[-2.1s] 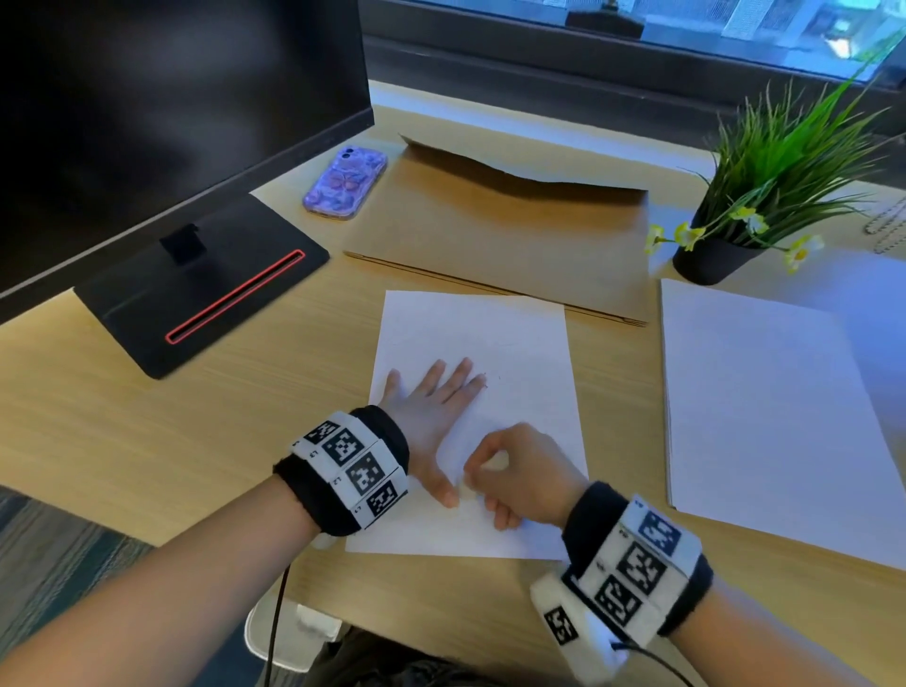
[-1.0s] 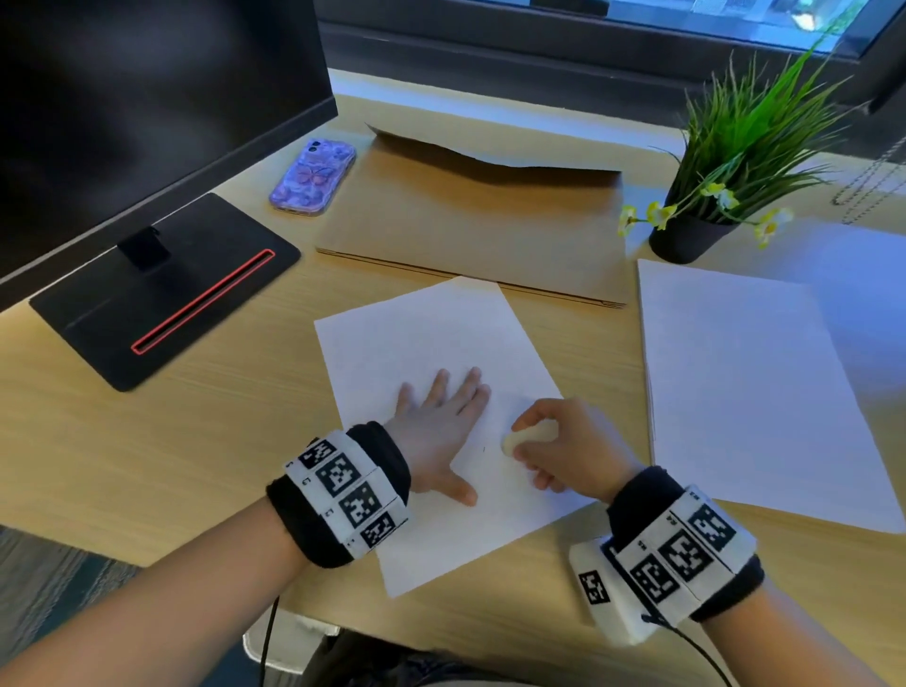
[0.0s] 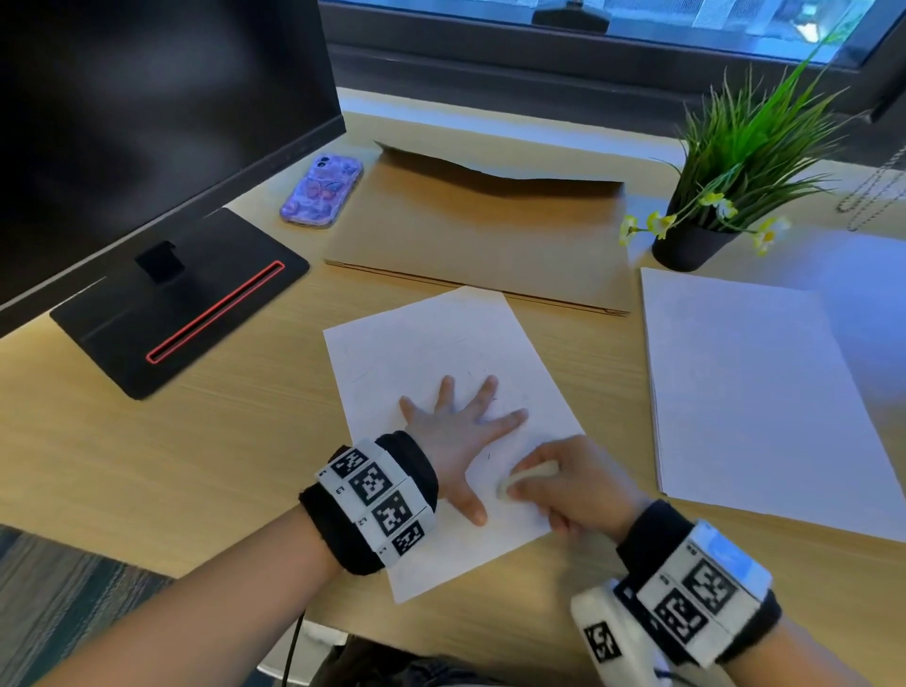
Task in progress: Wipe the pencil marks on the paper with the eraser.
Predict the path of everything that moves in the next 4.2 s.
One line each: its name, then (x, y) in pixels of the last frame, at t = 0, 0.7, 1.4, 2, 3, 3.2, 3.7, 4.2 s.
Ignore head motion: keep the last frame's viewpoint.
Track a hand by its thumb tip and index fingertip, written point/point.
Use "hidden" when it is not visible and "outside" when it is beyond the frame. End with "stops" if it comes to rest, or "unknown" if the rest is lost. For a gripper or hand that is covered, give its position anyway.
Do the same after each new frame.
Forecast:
white eraser: (524, 479) (520, 490) (524, 510) (548, 472) (526, 446) (505, 497) (533, 474) (535, 493)
left hand: (475, 522)/(524, 409) (475, 520)/(519, 406) (479, 518)/(519, 410) (477, 521)/(519, 410) (473, 543)/(519, 408) stops
right hand: (505, 483)/(512, 472) (499, 497)/(504, 486) (506, 518)/(509, 509) (529, 474)/(532, 462) (509, 453)/(513, 447) (483, 501)/(485, 495) (517, 483)/(519, 471) (518, 500)/(518, 487)

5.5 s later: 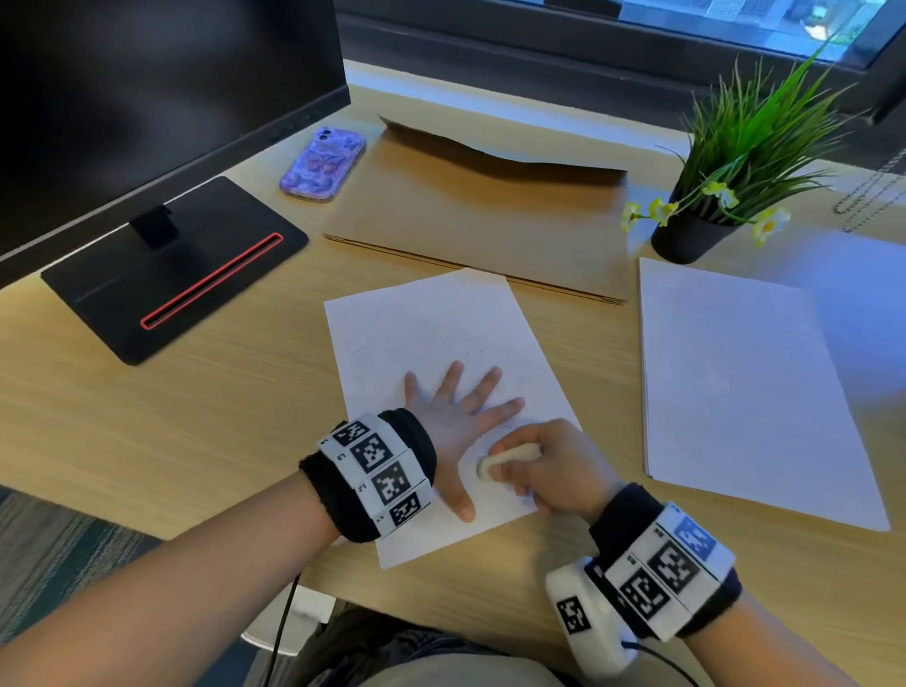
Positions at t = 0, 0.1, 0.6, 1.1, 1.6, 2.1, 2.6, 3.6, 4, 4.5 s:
white eraser: (505, 459) (507, 460) (534, 490) (541, 455) (541, 455) (543, 483) (530, 440) (549, 466) (558, 443) (576, 432)
left hand: (463, 515)/(518, 394) (464, 515)/(519, 394) (460, 520)/(519, 398) (462, 517)/(519, 395) (462, 517)/(519, 396) (462, 518)/(519, 396) (462, 516)/(520, 395) (462, 517)/(519, 395) (482, 505)/(533, 411) (502, 501)/(552, 413)
right hand: (489, 466)/(488, 456) (489, 466)/(489, 455) (514, 496)/(511, 484) (523, 460)/(522, 449) (523, 461)/(521, 448) (524, 493)/(521, 482) (513, 445)/(513, 434) (527, 468)/(533, 461) (538, 448)/(538, 439) (558, 434)/(569, 429)

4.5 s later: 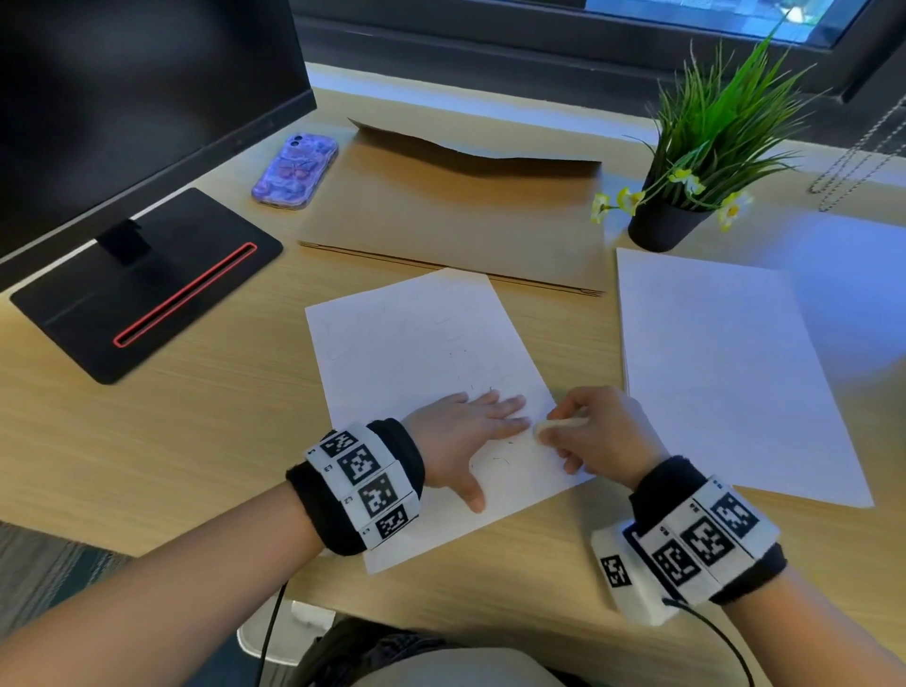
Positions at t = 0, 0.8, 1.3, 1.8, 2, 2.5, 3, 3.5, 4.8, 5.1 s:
white eraser: (558, 426) (530, 452) (529, 448) (533, 436) (522, 443) (543, 435) (511, 493) (530, 426) (543, 438) (550, 419)
left hand: (487, 500)/(534, 409) (485, 504)/(532, 401) (486, 502)/(532, 397) (486, 504)/(532, 388) (485, 503)/(532, 390) (484, 501)/(532, 400) (486, 503)/(531, 391) (486, 505)/(526, 375) (488, 501)/(528, 384) (488, 501)/(528, 384)
right hand: (540, 429)/(551, 424) (510, 458)/(524, 459) (511, 452)/(526, 460) (511, 437)/(524, 445) (503, 450)/(518, 457) (525, 437)/(539, 442) (490, 501)/(506, 499) (512, 431)/(523, 436) (523, 442)/(540, 446) (526, 424)/(539, 429)

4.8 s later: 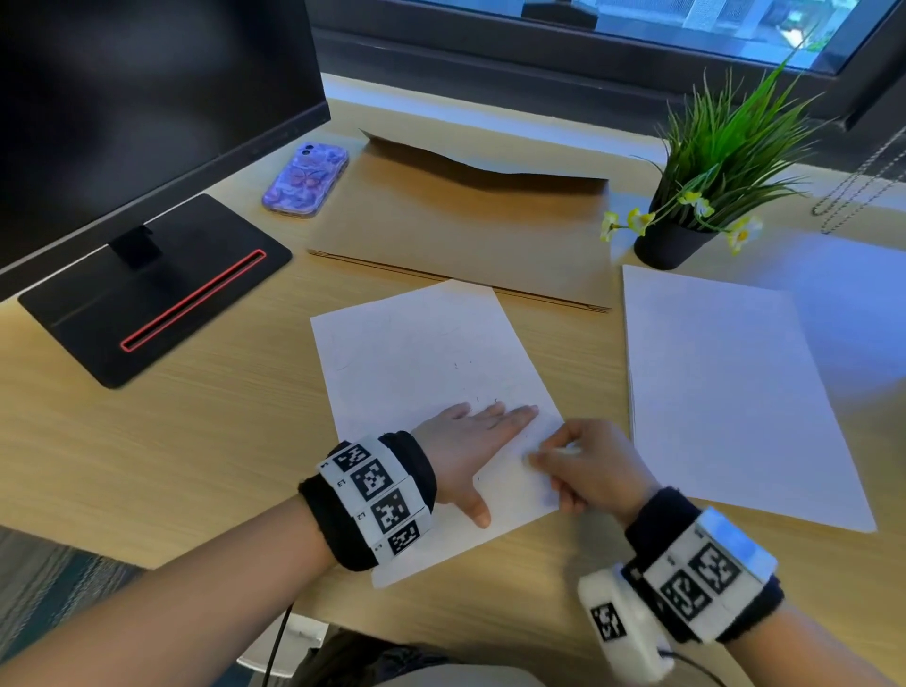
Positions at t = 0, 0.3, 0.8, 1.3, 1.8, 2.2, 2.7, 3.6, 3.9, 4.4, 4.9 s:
white eraser: (548, 453) (556, 435) (515, 468) (542, 423) (569, 448) (554, 480) (551, 497) (572, 434) (564, 440) (557, 431) (526, 470)
left hand: (491, 516)/(534, 398) (492, 516)/(533, 398) (491, 517)/(533, 392) (491, 519)/(532, 388) (491, 518)/(537, 402) (499, 528)/(552, 431) (497, 529)/(550, 430) (499, 527)/(541, 416) (500, 526)/(541, 416) (504, 526)/(533, 404) (505, 524)/(534, 404)
right hand: (528, 457)/(545, 461) (531, 439)/(545, 445) (499, 466)/(510, 471) (528, 415)/(534, 434) (546, 445)/(565, 445) (536, 476)/(546, 481) (533, 491)/(545, 494) (556, 417)/(565, 426) (549, 428)/(558, 437) (540, 420)/(548, 431) (509, 462)/(519, 467)

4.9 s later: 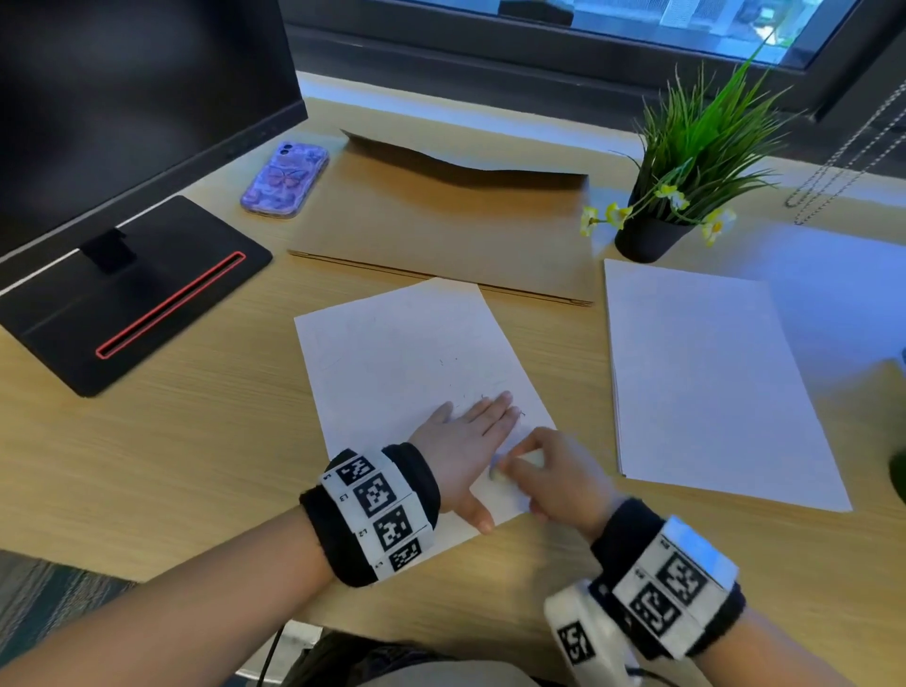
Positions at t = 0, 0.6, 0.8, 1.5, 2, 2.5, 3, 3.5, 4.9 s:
white eraser: (514, 465) (550, 434) (540, 453) (528, 478) (543, 436) (545, 408) (559, 416) (534, 462) (522, 429)
white paper sheet with pencil marks: (430, 415) (430, 415) (429, 415) (431, 416) (429, 416) (429, 416) (428, 418) (395, 417) (395, 412)
left hand: (494, 520)/(520, 400) (490, 520)/(529, 409) (489, 521)/(528, 409) (488, 522)/(528, 409) (492, 522)/(524, 404) (495, 522)/(519, 398) (492, 521)/(528, 409) (484, 519)/(509, 419) (485, 517)/(511, 403)
right hand: (497, 458)/(507, 462) (531, 425)/(541, 432) (523, 441)/(534, 449) (511, 469)/(520, 472) (529, 424)/(537, 432) (535, 390)/(543, 398) (546, 403)/(554, 413) (511, 466)/(521, 458) (503, 421)/(512, 425)

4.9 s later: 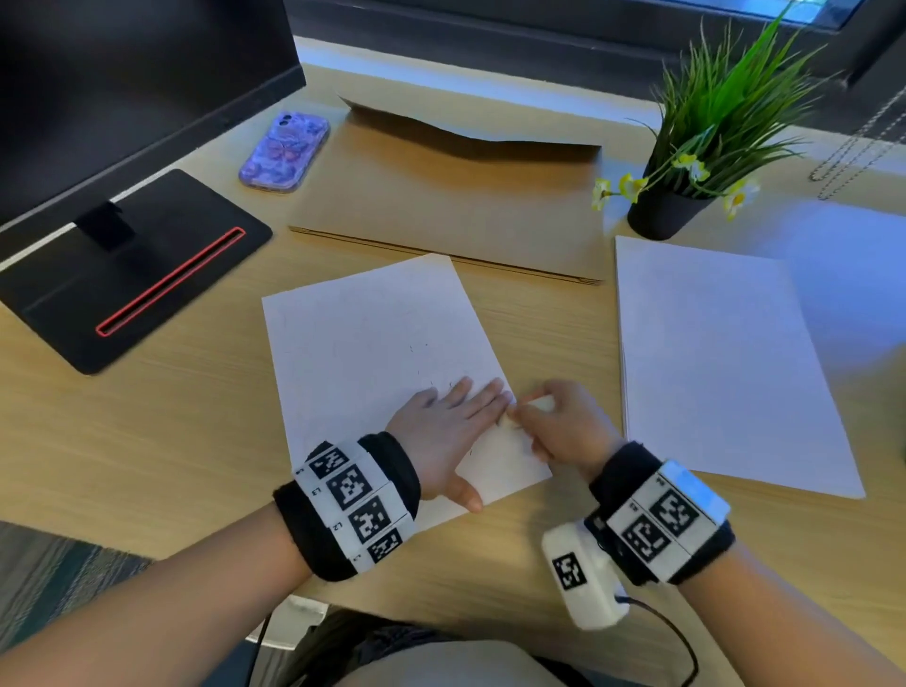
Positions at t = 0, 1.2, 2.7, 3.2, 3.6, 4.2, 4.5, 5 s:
white eraser: (527, 411) (535, 422) (524, 450) (521, 465) (531, 444) (519, 475) (526, 475) (531, 430)
right hand: (508, 402)/(516, 406) (517, 415)/(528, 415) (504, 447)/(514, 442) (504, 459)/(514, 459) (516, 438)/(527, 438) (502, 471)/(510, 469) (509, 467)/(518, 467) (516, 422)/(525, 423)

